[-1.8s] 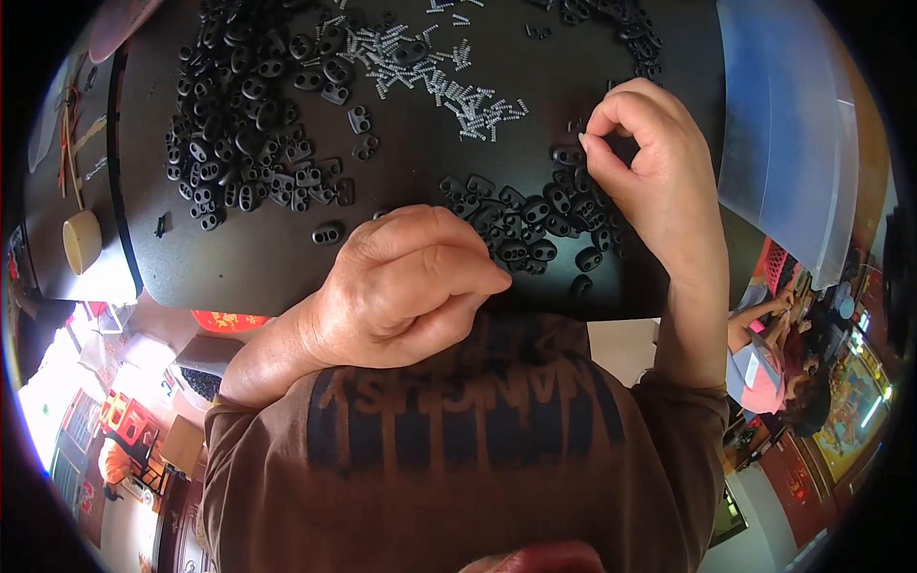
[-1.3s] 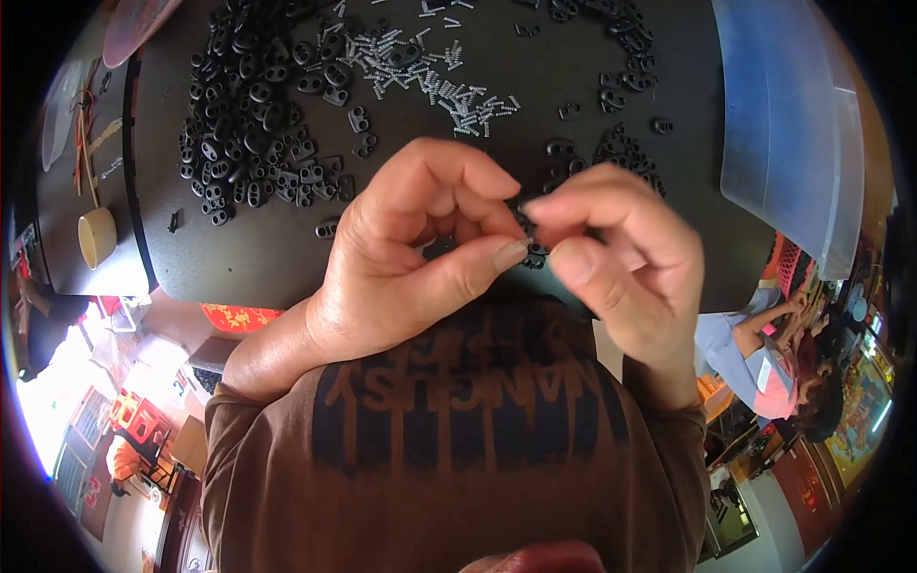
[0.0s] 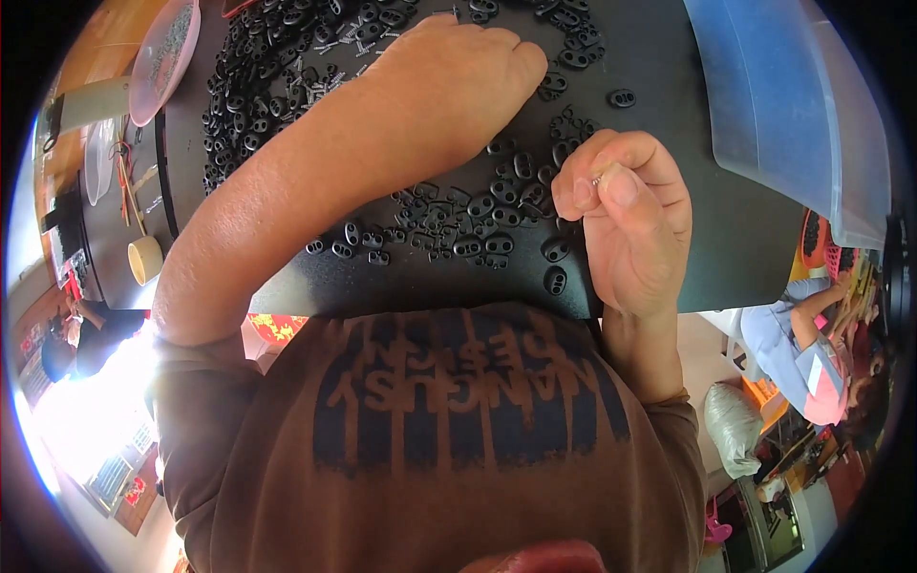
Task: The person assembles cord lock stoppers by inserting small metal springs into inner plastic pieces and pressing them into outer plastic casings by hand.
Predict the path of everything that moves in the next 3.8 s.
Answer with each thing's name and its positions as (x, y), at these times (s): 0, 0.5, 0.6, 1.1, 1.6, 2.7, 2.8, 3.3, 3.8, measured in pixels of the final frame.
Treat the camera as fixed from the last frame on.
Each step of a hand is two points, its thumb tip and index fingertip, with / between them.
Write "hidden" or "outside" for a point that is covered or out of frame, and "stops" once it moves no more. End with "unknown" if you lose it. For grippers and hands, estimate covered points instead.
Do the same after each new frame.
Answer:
small metal spring: (595, 182) (575, 192) (568, 197) (550, 214) (507, 232) hidden hidden (468, 210) (484, 190)
black inner plastic piece: hidden (525, 158) (528, 175) (516, 218) (464, 224) (453, 220) (459, 218) (449, 208) (460, 193)
left hand: (497, 93)/(502, 84) (493, 154)/(510, 136) (493, 164)/(509, 142) (494, 229)/(508, 194) (448, 245)/(464, 201) (439, 243)/(440, 202) (444, 242)/(443, 200) (441, 225)/(444, 192) (445, 208)/(457, 171)
right hand: (603, 181)/(595, 168) (586, 198)/(575, 179) (578, 201)/(568, 177) (561, 225)/(555, 190) (521, 247)/(513, 216) (477, 235)/(472, 215) (473, 236)/(469, 215) (472, 225)/(470, 210) (558, 177)/(561, 147)

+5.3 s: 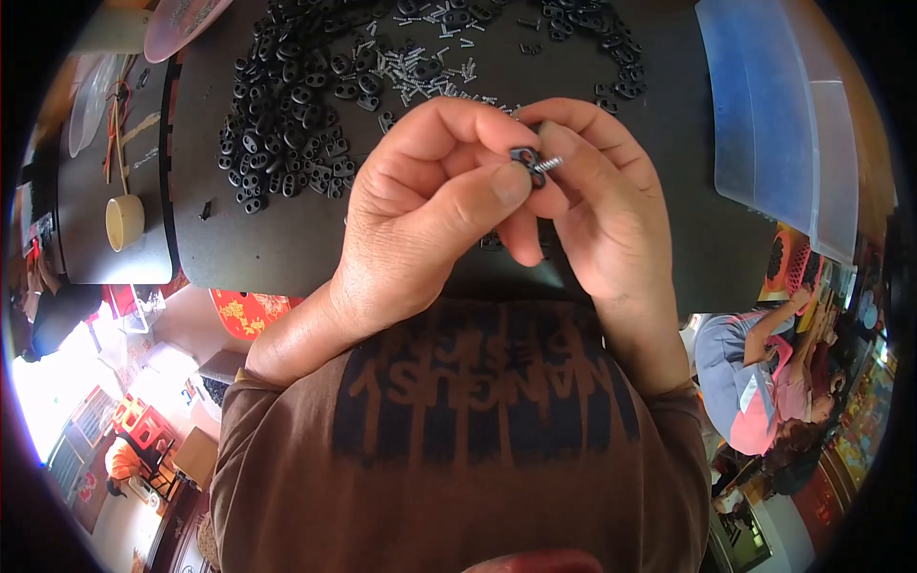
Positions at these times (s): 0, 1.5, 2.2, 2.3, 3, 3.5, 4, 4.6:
small metal spring: (547, 165) (538, 165) (529, 164) (529, 162) (533, 166) (559, 144) (538, 145) (534, 150)
black inner plastic piece: (527, 165) (517, 166) (506, 158) (507, 157) (509, 160) (493, 153) (494, 153) hidden
black oval outer casing: hidden (564, 145) (548, 147) (544, 144) (536, 141) (556, 120) (544, 121) (552, 85)
left hand: (506, 165)/(522, 135) (510, 171)/(510, 141) (499, 162)/(498, 131) (499, 166)/(502, 133) (516, 177)/(511, 156) (508, 155)/(513, 132) (523, 163)/(520, 140) (520, 166)/(509, 154)
right hand: (567, 133)/(535, 111) (589, 172)/(580, 122) (565, 177)/(560, 127) (560, 172)/(556, 123) (561, 162)/(552, 123) (590, 127)/(554, 96) (567, 139)/(557, 102) (561, 156)/(543, 142)

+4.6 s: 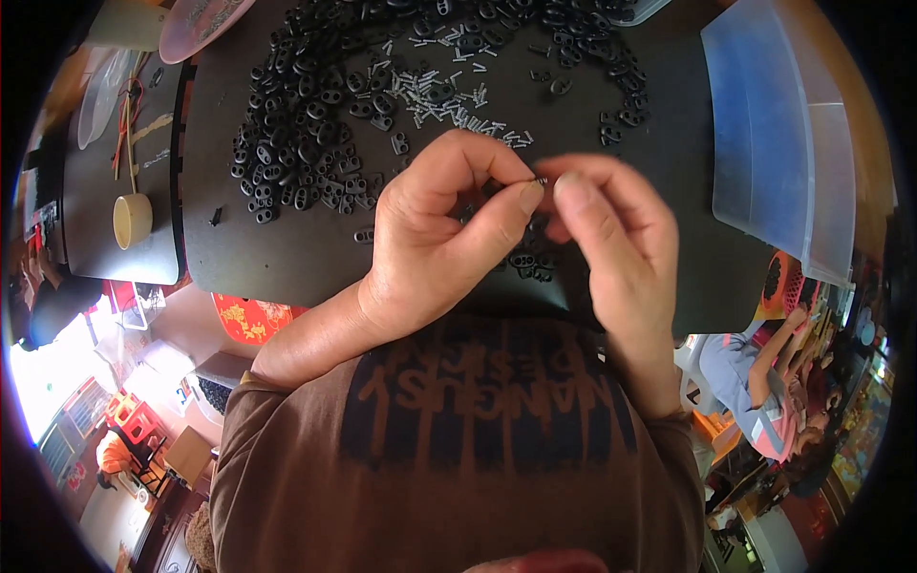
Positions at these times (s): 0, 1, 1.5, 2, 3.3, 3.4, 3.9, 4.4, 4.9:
small metal spring: (540, 182) hidden hidden hidden (590, 243) (586, 236) (585, 226) (570, 235) (570, 231)
left hand: (526, 197)/(516, 185) (285, 314)/(303, 328) (274, 296)/(300, 276) (316, 309)/(297, 287) (538, 244)/(544, 212) (540, 240)/(547, 207) (542, 242)/(552, 203) (536, 247)/(543, 217) (532, 234)/(542, 213)
right hand: (565, 189)/(548, 175) (481, 243)/(469, 243) (452, 277)/(446, 275) (422, 299)/(416, 301) (594, 251)/(589, 237) (591, 245)/(585, 232) (588, 235)/(578, 225) (572, 245)/(566, 231) (562, 238)/(561, 223)

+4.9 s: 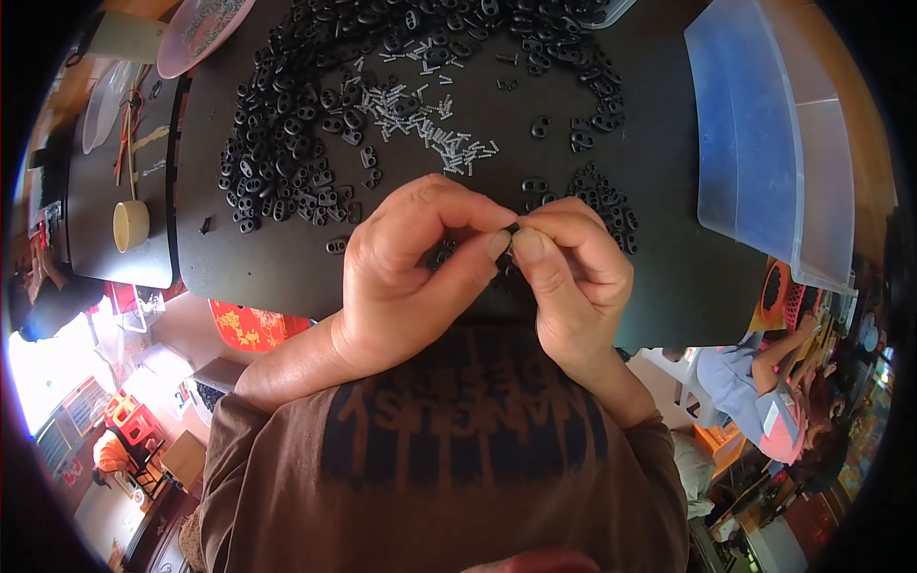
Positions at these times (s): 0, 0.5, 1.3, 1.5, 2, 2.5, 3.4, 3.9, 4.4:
small metal spring: (523, 240) (525, 236) (439, 206) (433, 207) (421, 202) (429, 220) (436, 223) (443, 227) hidden
black inner plastic piece: (512, 229) (506, 232) (421, 208) (415, 209) (396, 196) (408, 216) (416, 221) (425, 225) (429, 225)
black oval outer casing: (540, 127) (540, 127) (543, 130) (546, 120) (491, 209) (467, 226) (489, 214) (484, 215) (471, 220)
left hand: (488, 243)/(494, 222) (487, 240)/(493, 218) (412, 217)/(423, 181) (404, 217)/(414, 187) (385, 217)/(393, 174) (395, 226)/(410, 194) (403, 228)/(416, 196) (413, 230)/(427, 203) (421, 240)/(428, 205)
right hand: (517, 247)/(515, 232) (517, 253)/(527, 217) (568, 133)/(549, 113) (560, 129)/(545, 114) (484, 227)/(467, 201) (457, 249)/(442, 213) (476, 237)/(462, 176) (474, 242)/(467, 179) (470, 241)/(452, 194)

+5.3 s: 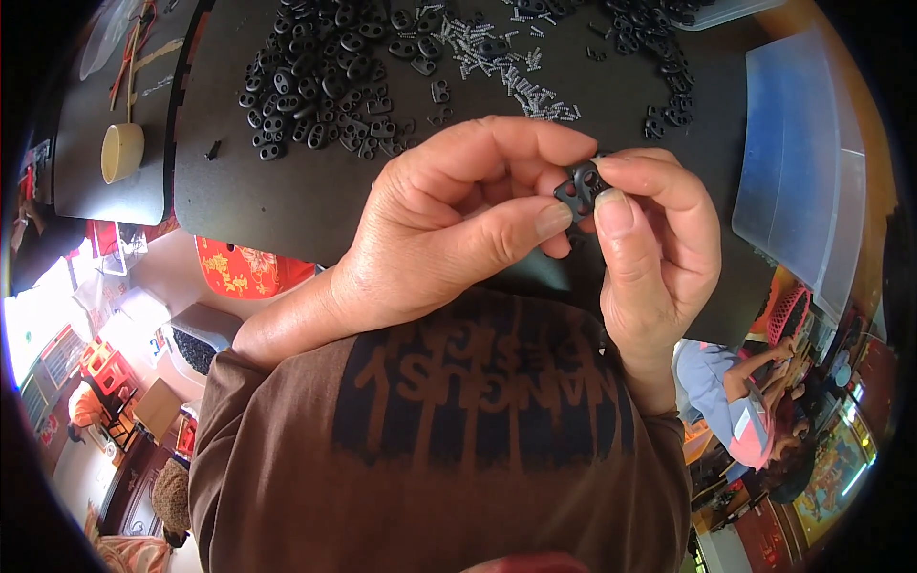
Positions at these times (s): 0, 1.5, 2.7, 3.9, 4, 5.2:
black inner plastic piece: (569, 196) (599, 222) (617, 221) (811, 289) (848, 313) hidden
black oval outer casing: (589, 182) (612, 205) (627, 204) (815, 281) (852, 306) hidden
left hand: (554, 219)/(576, 144) (589, 231)/(599, 142) (603, 238)/(622, 167) (572, 256)/(602, 199) (566, 257)/(596, 208) (535, 333)/(546, 295)
right hand: (611, 208)/(621, 158) (617, 232)/(627, 187) (612, 249)/(641, 189) (800, 303)/(828, 282) (834, 328)/(856, 310) (521, 369)/(554, 335)

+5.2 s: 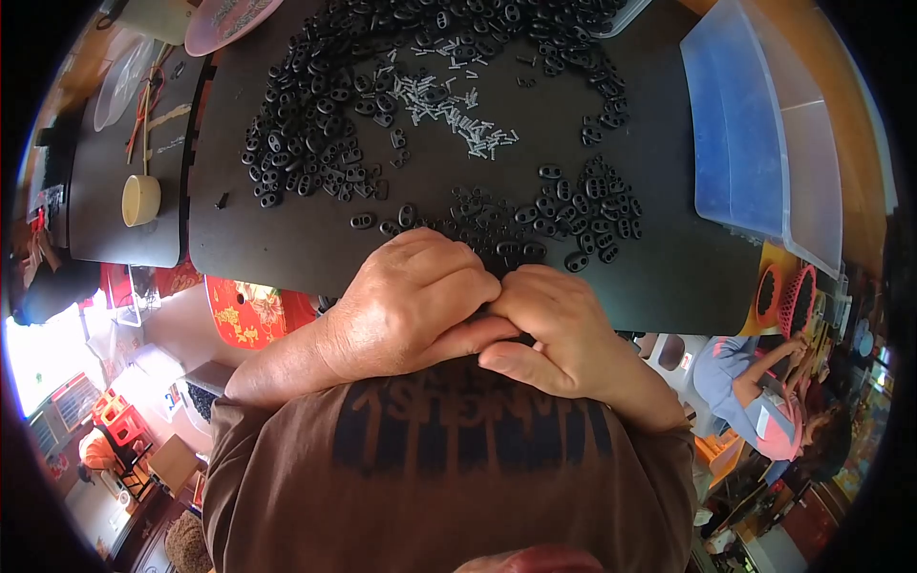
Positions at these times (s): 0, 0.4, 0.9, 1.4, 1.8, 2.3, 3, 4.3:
left hand: (496, 330)/(495, 291) (495, 357)/(485, 308) (499, 346)/(461, 310) (498, 317)/(546, 252) (454, 325)/(471, 255) (503, 362)/(544, 295) (491, 357)/(523, 293) (438, 334)/(499, 328)
right hand: (480, 359)/(514, 331) (499, 377)/(562, 358) (465, 364)/(514, 340) (444, 375)/(459, 330) (525, 361)/(572, 348) (474, 408)/(491, 368) (469, 395)/(499, 363) (523, 389)/(550, 369)

